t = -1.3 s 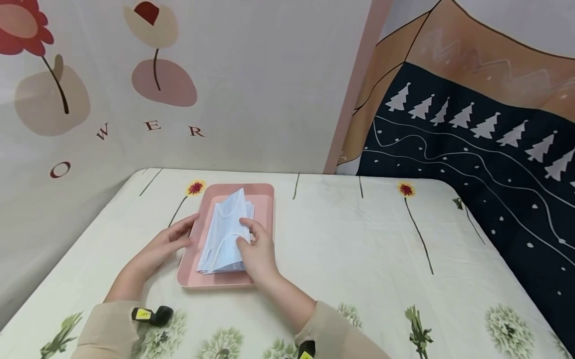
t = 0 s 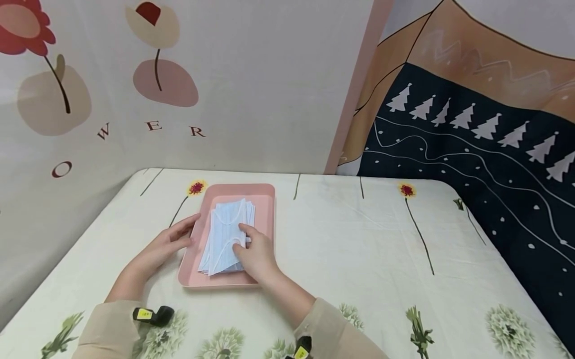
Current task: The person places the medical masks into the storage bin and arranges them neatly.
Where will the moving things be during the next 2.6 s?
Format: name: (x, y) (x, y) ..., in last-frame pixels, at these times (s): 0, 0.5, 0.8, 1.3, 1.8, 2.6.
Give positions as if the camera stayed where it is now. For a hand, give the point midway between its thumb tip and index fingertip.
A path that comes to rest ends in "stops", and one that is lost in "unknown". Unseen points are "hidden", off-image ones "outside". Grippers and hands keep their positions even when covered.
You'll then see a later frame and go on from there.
right hand: (228, 235) (225, 240) (224, 245) stops

